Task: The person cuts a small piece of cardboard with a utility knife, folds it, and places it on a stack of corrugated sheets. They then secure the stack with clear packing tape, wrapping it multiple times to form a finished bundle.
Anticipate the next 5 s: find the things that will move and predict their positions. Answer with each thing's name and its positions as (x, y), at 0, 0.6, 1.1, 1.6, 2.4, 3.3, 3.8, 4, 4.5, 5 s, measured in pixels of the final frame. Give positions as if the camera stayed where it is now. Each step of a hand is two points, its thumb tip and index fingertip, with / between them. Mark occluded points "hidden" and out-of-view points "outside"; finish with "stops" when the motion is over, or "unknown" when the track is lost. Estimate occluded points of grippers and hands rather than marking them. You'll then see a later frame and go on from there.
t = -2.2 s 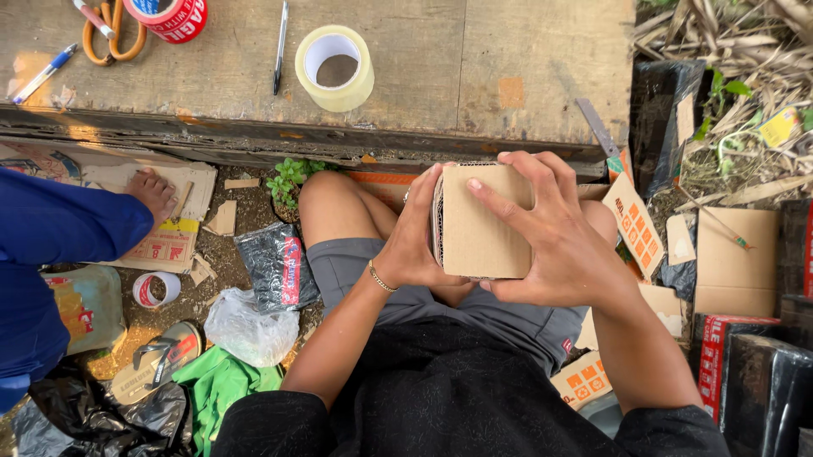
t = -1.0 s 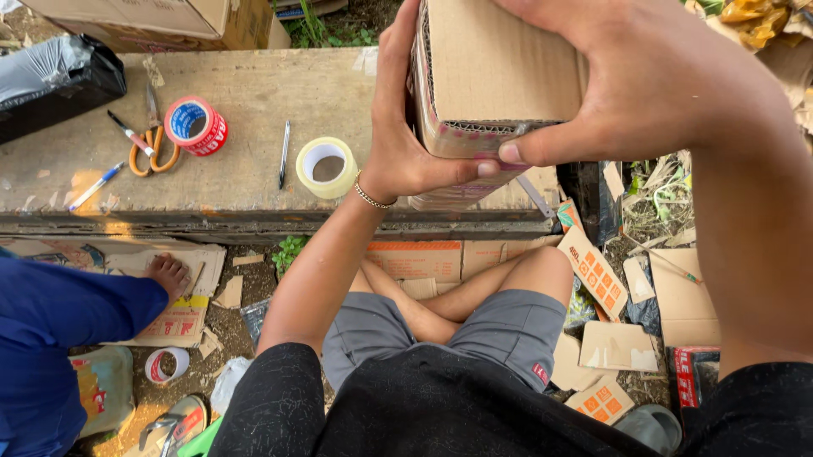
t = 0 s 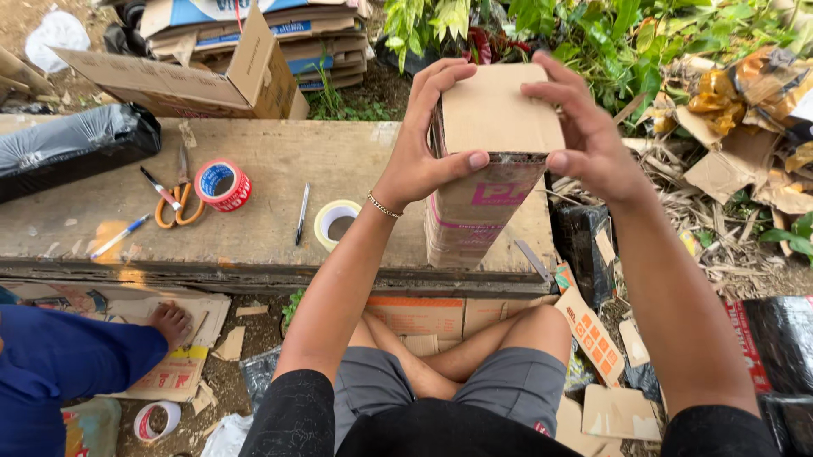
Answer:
roll of clear packing tape: (339, 225) (339, 225) (339, 225) (339, 225) (365, 228) (465, 290) (471, 283) (469, 282) (465, 289) (428, 314)
left hand: (486, 162)/(470, 78) (484, 164)/(438, 48) (484, 167)/(435, 51) (472, 178)/(422, 61) (370, 259)/(372, 203) (463, 321)/(438, 254) (458, 316)/(447, 274) (453, 315)/(441, 281) (442, 313)/(435, 293) (430, 316)/(428, 311)
right hand: (551, 153)/(528, 83) (557, 161)/(536, 75) (554, 163)/(535, 78) (544, 184)/(575, 52) (556, 267)/(601, 198) (454, 329)/(471, 299) (460, 324)/(474, 298) (457, 322)/(471, 297) (453, 327)/(462, 300) (476, 309)/(487, 292)

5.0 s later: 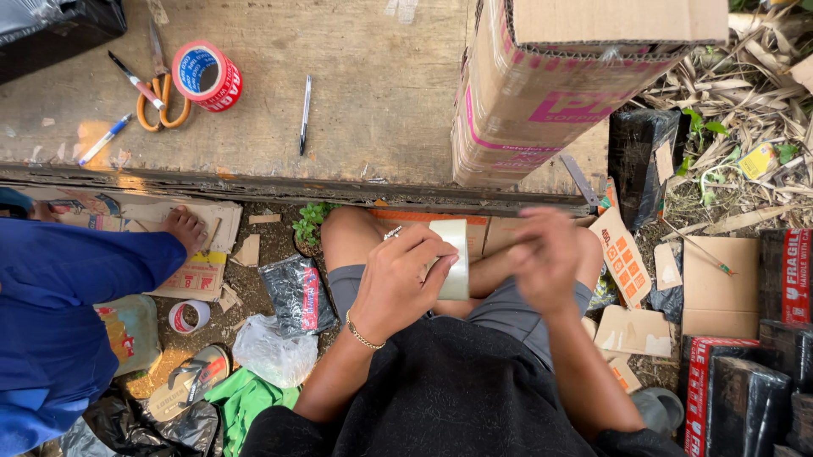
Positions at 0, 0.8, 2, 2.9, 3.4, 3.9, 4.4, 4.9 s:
tall cardboard bundle with pink print: (561, 84) (576, 63) stops
roll of clear packing tape: (447, 259) (420, 256) (491, 247) outside outside outside outside outside
left hand: (450, 261)/(448, 255) (421, 255)/(417, 250) (417, 208)/(423, 206) outside outside outside outside outside
right hand: (503, 250)/(518, 228) (535, 160)/(546, 106) (495, 287)/(517, 239) outside outside outside outside outside

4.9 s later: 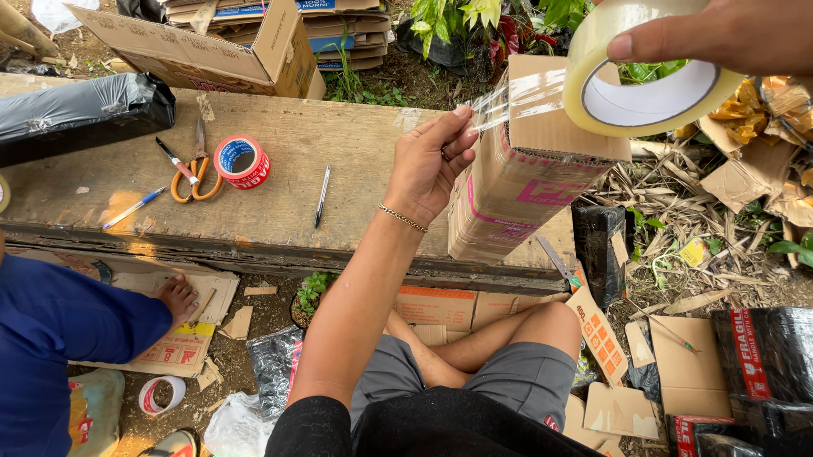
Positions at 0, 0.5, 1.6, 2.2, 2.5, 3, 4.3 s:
tall cardboard bundle with pink print: (528, 157) (528, 157) (528, 157) (542, 158) (541, 157) (547, 160) (552, 144)
roll of clear packing tape: (657, 63) (647, 59) (652, 54) (656, 68) (652, 72) (655, 67) (688, 142)
left hand: (458, 113)/(467, 116) (469, 118)/(476, 129) (473, 114)/(436, 83) (493, 78)/(494, 12) (479, 148)/(479, 67) (597, 165)/outside (566, 177)/outside
right hand: (617, 59)/(634, 44) (613, 51)/(611, 39) (615, 51)/outside (617, 60)/(619, 29) (614, 60)/(619, 46) (619, 63)/(616, 4) (688, 91)/(670, 114)

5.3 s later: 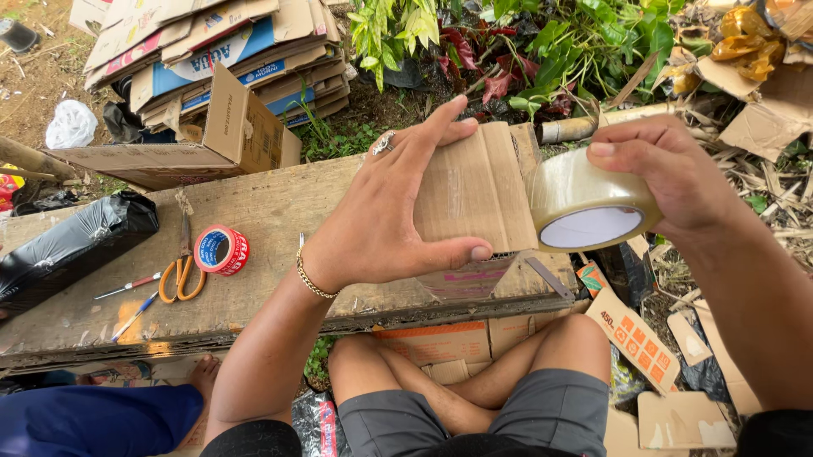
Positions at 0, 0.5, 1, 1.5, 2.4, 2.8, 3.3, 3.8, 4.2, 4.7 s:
tall cardboard bundle with pink print: (473, 213) (471, 217) (459, 215) (469, 208) (482, 188) (499, 188) (490, 185) (499, 161) (506, 174) (494, 204)
roll of clear packing tape: (593, 201) (580, 212) (564, 228) (515, 274) (472, 270) (486, 271) (488, 278) (489, 299) stops
left hand: (483, 256)/(456, 100) (483, 253)/(464, 108) (455, 236)/(464, 157) (426, 208)/(431, 186) (443, 200)/(488, 64) (605, 142)/(512, 64) (613, 173)/(511, 112) (604, 222)/(520, 141) (608, 214)/(533, 144) (558, 212)/(505, 147)
right hand: (601, 155)/(590, 171) (585, 170)/(580, 186) (580, 185)/(565, 198) (536, 292)/(526, 248) (465, 289)/(480, 255) (481, 289)/(495, 255) (468, 328)/(478, 290) (479, 281)/(475, 273) (577, 268)/(582, 259) (562, 299)/(577, 290)

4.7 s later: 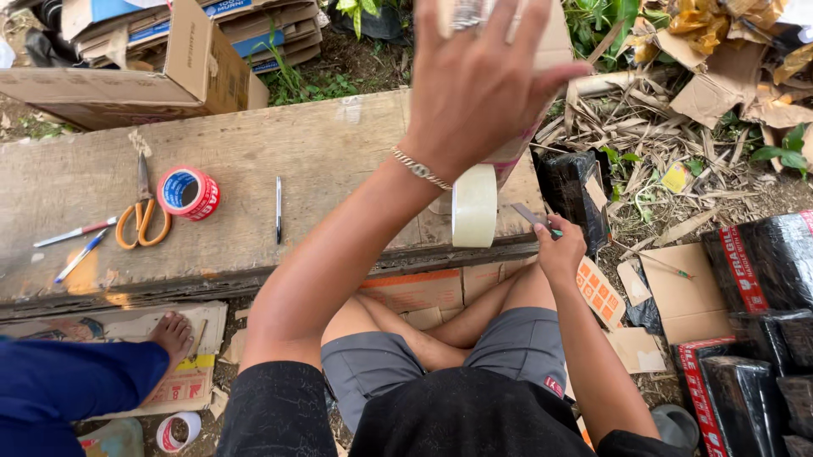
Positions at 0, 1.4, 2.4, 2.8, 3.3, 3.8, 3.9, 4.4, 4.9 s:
tall cardboard bundle with pink print: (502, 83) (486, 86) (486, 86) (486, 86) (485, 88) (483, 91) (482, 92) (476, 94) (471, 100)
roll of clear packing tape: (474, 206) (471, 192) (468, 198) (471, 197) (441, 205) (423, 192) (415, 188) (371, 270) (371, 349)
utility knife with green and orange handle: (542, 225) (532, 141) (537, 224) stops
left hand: (576, 68)/outside (468, 175)/(480, 154) (465, 175)/(478, 156) (467, 178)/(478, 158) (444, 168)/(461, 162) (426, 153)/(449, 160) (424, 155)/(444, 162) (372, 248)/(388, 246) (365, 329)/(379, 324)
right hand: (537, 224)/(551, 215) (555, 151)/(531, 135) (533, 169)/(557, 131) (487, 107)/outside (489, 117)/(524, 16) (483, 119)/(518, 21) (482, 121)/(517, 22) (490, 135)/(524, 11) (483, 125)/(523, 17)

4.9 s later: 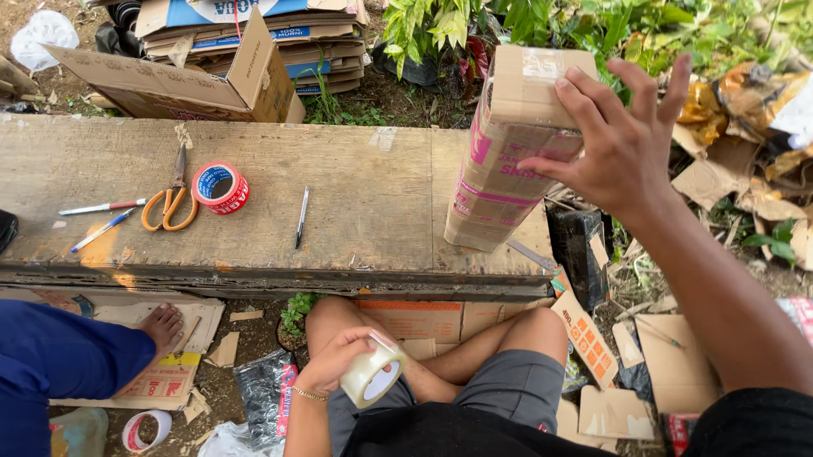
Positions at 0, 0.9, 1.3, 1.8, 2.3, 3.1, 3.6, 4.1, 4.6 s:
tall cardboard bundle with pink print: (521, 146) (505, 140) (508, 145) (510, 152) stops
roll of clear packing tape: (372, 372) (381, 357) (381, 363) (388, 358) (418, 329) (447, 339) (455, 332) (454, 329) (493, 334)
left hand: (374, 347)/(388, 344) (382, 335)/(395, 329) (383, 340)/(397, 335) (383, 334)/(393, 325) (395, 311)/(401, 302) (402, 308)/(408, 311) (399, 296)/(400, 291) (402, 291)/(406, 292) (408, 288)/(413, 287)
right hand: (521, 171)/(565, 95) (484, 167)/(544, 76) (482, 135)/(508, 46) (490, 158)/(482, 139) (414, 359)/(426, 312) (459, 373)/(445, 319) (467, 368)/(456, 314) (460, 359)/(460, 306) (492, 354)/(507, 308)

